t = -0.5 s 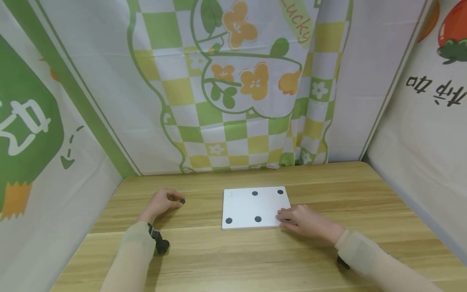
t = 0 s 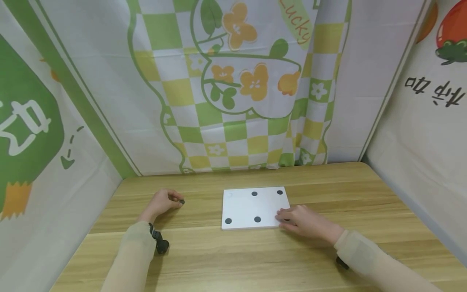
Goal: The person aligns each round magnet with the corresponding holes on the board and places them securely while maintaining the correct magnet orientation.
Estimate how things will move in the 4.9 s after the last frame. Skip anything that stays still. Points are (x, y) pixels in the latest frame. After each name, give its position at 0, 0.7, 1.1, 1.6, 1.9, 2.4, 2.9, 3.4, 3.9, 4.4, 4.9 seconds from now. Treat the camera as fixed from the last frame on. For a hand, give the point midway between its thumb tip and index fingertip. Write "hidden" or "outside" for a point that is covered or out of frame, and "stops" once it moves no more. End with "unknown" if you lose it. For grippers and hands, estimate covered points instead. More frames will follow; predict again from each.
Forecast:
black round magnet: (182, 201) (182, 201) (182, 202) (183, 201) (187, 200) (191, 198) (196, 196) (201, 195) (207, 193) (213, 192) (217, 192)
left hand: (178, 200) (178, 201) (178, 201) (179, 201) (182, 199) (186, 198) (191, 196) (196, 195) (202, 194) (207, 192) (211, 192)

